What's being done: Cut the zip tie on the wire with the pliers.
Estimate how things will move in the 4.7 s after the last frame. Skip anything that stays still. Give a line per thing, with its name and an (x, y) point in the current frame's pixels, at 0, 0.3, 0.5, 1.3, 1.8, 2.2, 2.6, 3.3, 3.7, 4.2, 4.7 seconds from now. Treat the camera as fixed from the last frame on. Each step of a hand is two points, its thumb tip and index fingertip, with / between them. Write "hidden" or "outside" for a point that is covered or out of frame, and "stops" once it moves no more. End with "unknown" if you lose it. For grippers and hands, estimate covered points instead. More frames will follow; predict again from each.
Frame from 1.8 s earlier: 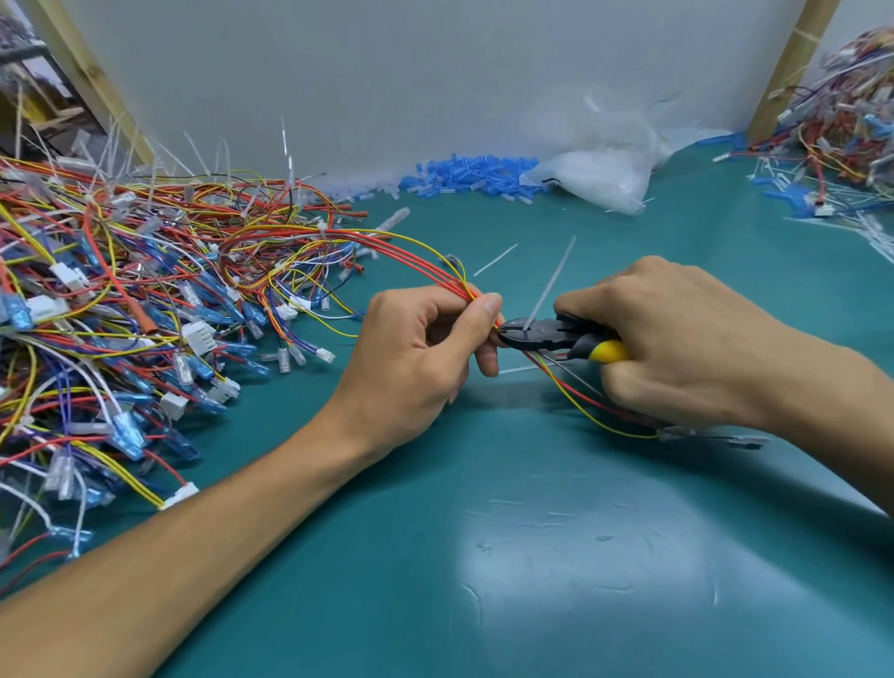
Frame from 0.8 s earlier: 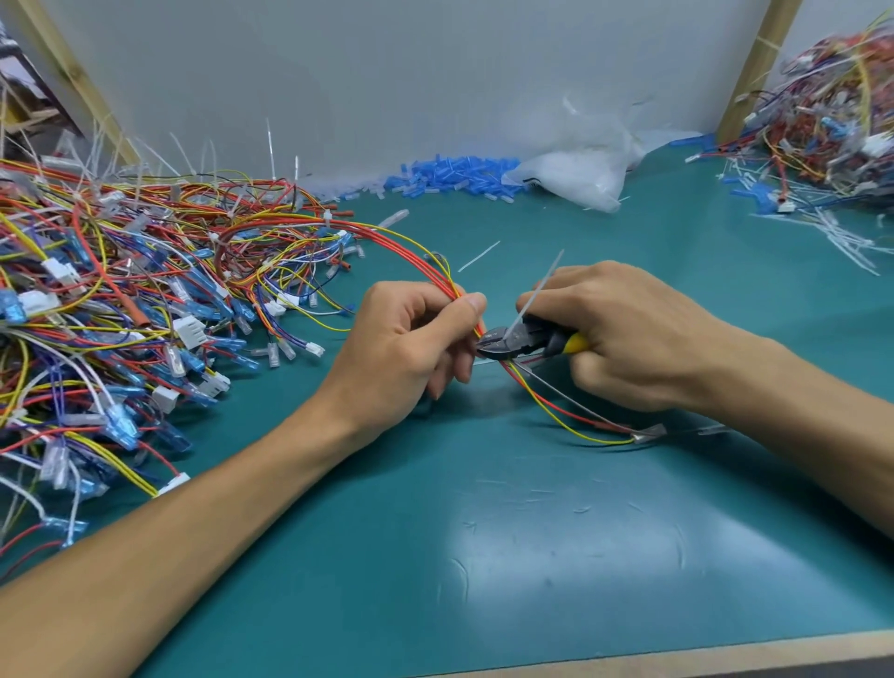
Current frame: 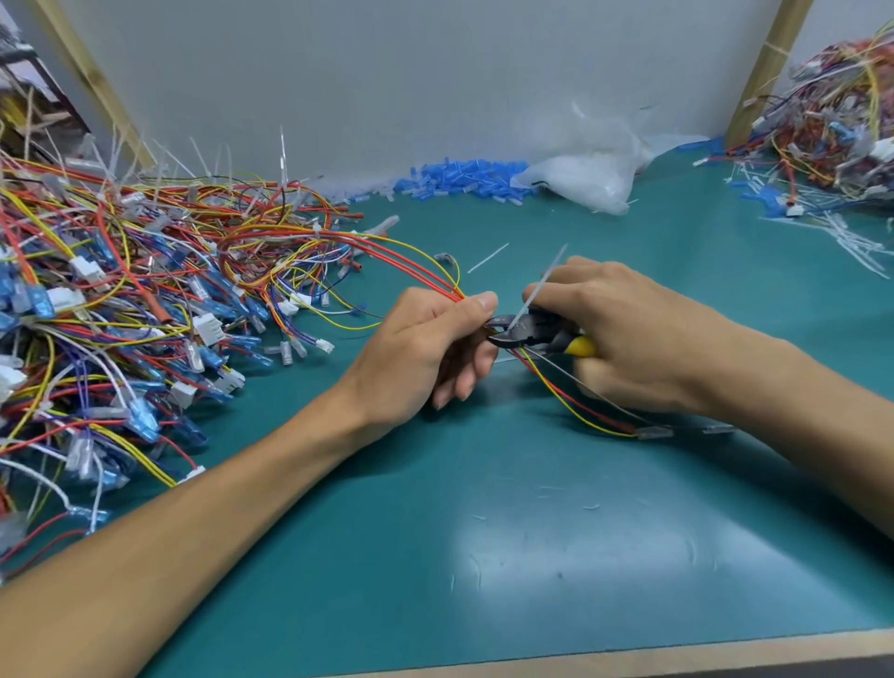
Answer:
yellow and black cutting pliers: (549, 334) (551, 339) (551, 340) (555, 345) (560, 326) (552, 314) (565, 307) (557, 313) (556, 311) (556, 319) (545, 339)
red and yellow wire harness: (450, 291) (455, 295) (458, 298) (465, 307) (465, 291) (453, 303) (434, 286) (432, 284) (430, 281) (433, 284) (441, 293)
left hand: (493, 292)/(487, 369) (494, 296)/(485, 379) (496, 299)/(486, 380) (510, 316)/(487, 385) (529, 339)/(519, 298) (513, 318)/(495, 316) (476, 276)/(494, 302) (472, 274)/(478, 340) (475, 272)/(481, 334) (479, 274)/(476, 341) (490, 293)/(455, 361)
right hand: (593, 344)/(563, 334) (602, 354)/(589, 345) (608, 358)/(601, 341) (612, 357)/(603, 340) (609, 342)/(612, 334) (566, 326)/(560, 321) (572, 314)/(622, 313) (579, 321)/(606, 318) (578, 321)/(570, 311) (575, 327)/(606, 319) (587, 346)/(559, 323)

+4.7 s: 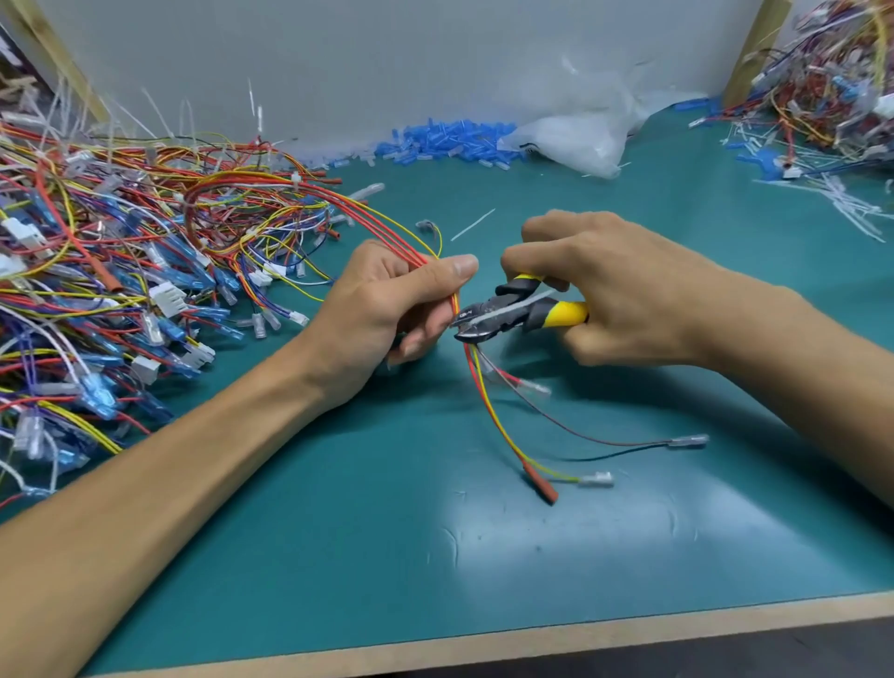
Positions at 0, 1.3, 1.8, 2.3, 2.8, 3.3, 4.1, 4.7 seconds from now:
yellow and black cutting pliers: (528, 308) (542, 249) (542, 256) (536, 267) (526, 270) stops
red and yellow wire harness: (416, 257) (397, 237) (401, 239) (398, 241) (394, 239) (394, 243) (385, 244) (386, 244)
left hand: (469, 258)/(432, 330) (433, 220)/(468, 265) (431, 222)/(466, 265) (428, 226)/(461, 268) (424, 224)/(455, 264) (427, 230)/(454, 275) stops
right hand: (572, 314)/(543, 290) (564, 295)/(591, 284) (578, 285)/(591, 280) (570, 292)/(584, 293) (541, 299)/(559, 280) (546, 294)/(550, 288) (540, 299)/(547, 289) (546, 287)/(561, 290)

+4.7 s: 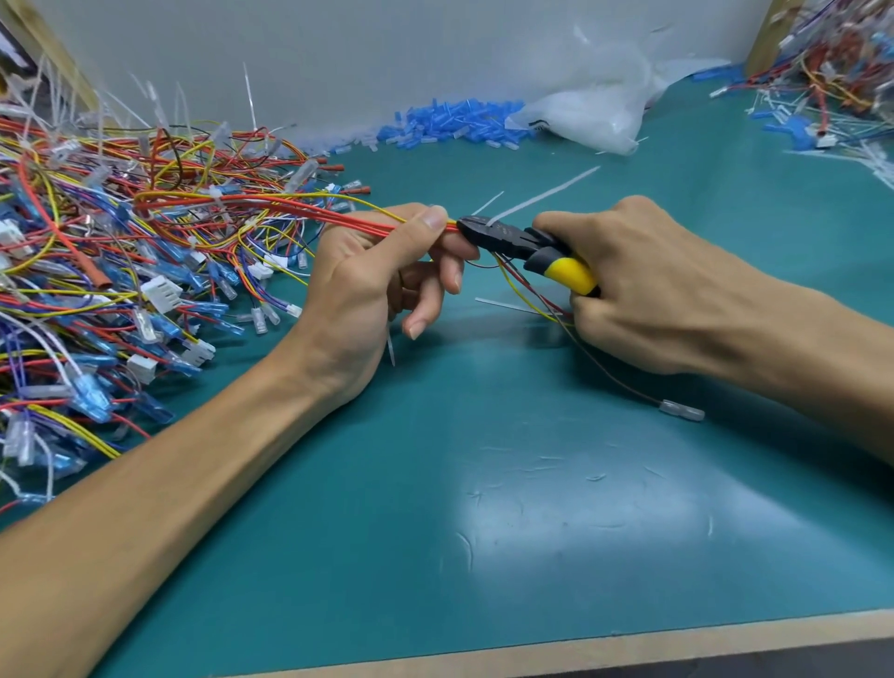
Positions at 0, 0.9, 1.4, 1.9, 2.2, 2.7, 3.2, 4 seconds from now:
yellow and black cutting pliers: (538, 252) (552, 248) (564, 241) (555, 239) (554, 228) (552, 249) (555, 250) (646, 129)
red and yellow wire harness: (388, 229) (384, 231) (386, 231) (384, 231) (391, 234) (394, 234) (396, 234) (421, 302)
left hand: (434, 220)/(470, 260) (440, 213)/(458, 264) (439, 212)/(462, 258) (432, 211)/(457, 253) (441, 214)/(470, 256) (440, 216)/(467, 260) (443, 215)/(473, 257) (434, 294)/(410, 317)
right hand: (562, 271)/(579, 274) (600, 294)/(569, 285) (604, 268)/(609, 256) (564, 290)/(581, 255) (581, 275)/(591, 251) (584, 284)/(608, 279) (587, 281)/(611, 284) (618, 222)/(622, 216)

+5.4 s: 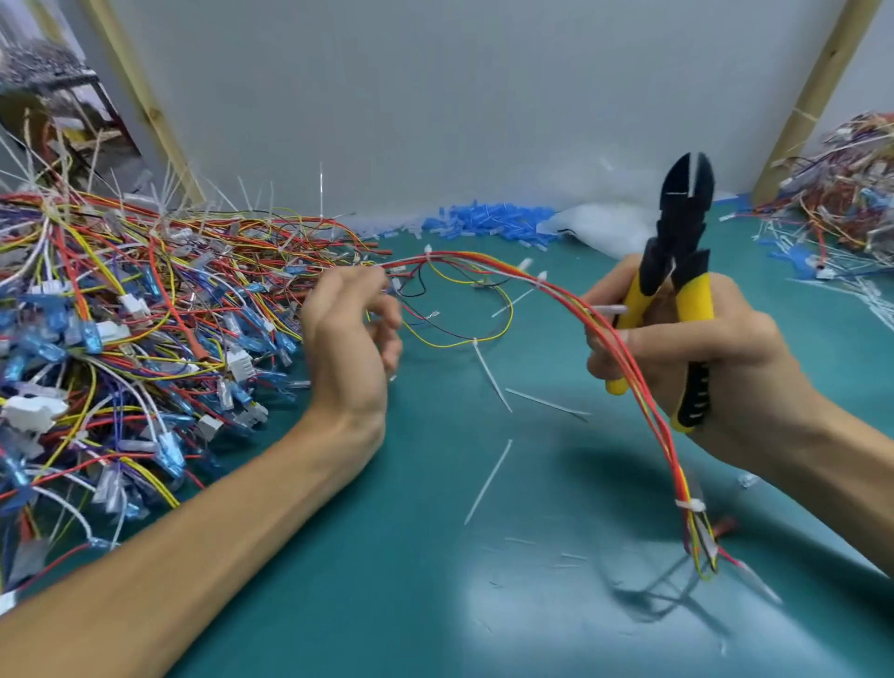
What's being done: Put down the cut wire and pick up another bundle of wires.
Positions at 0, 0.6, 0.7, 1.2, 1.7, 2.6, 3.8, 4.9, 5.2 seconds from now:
yellow and black cutting pliers: (673, 273) (589, 385) (599, 355) (556, 404) (603, 333) (614, 336) (575, 367) stops
red and yellow wire harness: (548, 287) (404, 402) (393, 417) (397, 416) (409, 408) (475, 459) (465, 465) stops
left hand: (377, 271)/(383, 288) (402, 316)/(432, 283) (393, 320)/(427, 298) (394, 316)/(413, 290) (422, 317)/(423, 290) (517, 341)/(533, 337) (479, 313)/(491, 318) (482, 317)/(493, 326) (494, 325)/(495, 313)
right hand: (609, 352)/(589, 327) (572, 463)/(544, 442) (566, 413)/(545, 393) (520, 439)/(527, 428) (544, 373)/(554, 370) (550, 359)/(550, 371) (559, 391)/(592, 395) (591, 375)/(609, 384) (575, 378)/(600, 388)

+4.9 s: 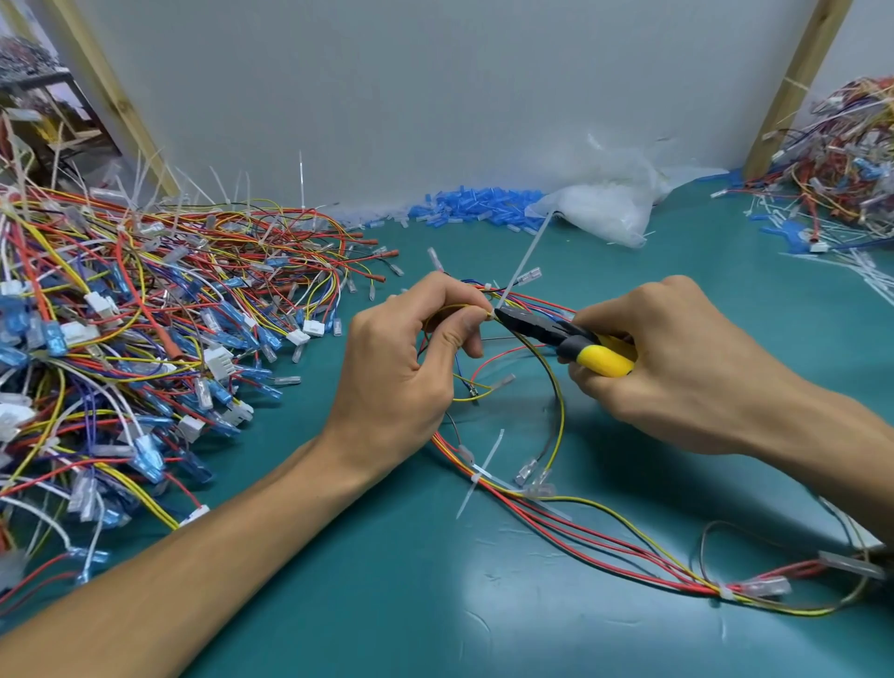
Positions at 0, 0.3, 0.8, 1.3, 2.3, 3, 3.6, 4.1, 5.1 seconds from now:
yellow and black cutting pliers: (577, 345) (572, 350) (573, 348) (569, 350) (558, 349) (571, 349) (579, 342) (581, 339) (575, 355)
left hand: (468, 303)/(480, 312) (481, 311)/(481, 298) (486, 312)/(489, 300) (474, 309)/(493, 352) (476, 305)/(504, 340) (480, 309)/(504, 343) (491, 315)/(521, 339) (498, 324)/(523, 335) (499, 332)/(523, 348)
right hand: (583, 359)/(602, 368) (567, 363)/(592, 372) (563, 365)/(589, 379) (561, 369)/(588, 376) (556, 364)/(576, 367) (594, 374)/(590, 358) (604, 364)/(616, 352) (614, 348)/(581, 344) (590, 375)/(608, 374)

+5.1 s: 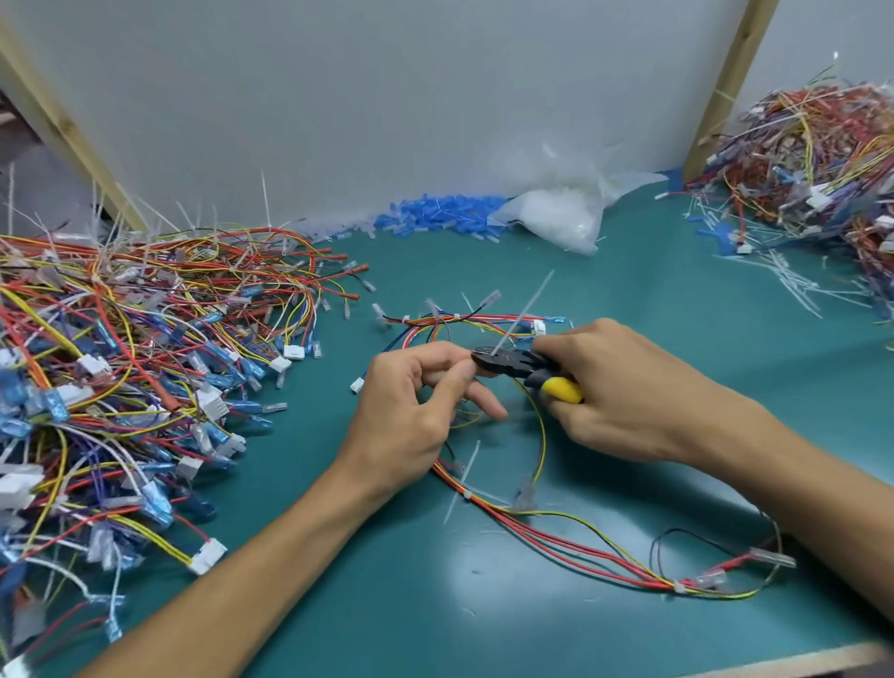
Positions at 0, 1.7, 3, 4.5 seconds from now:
red and yellow wire harness: (451, 478) hidden hidden (440, 452)

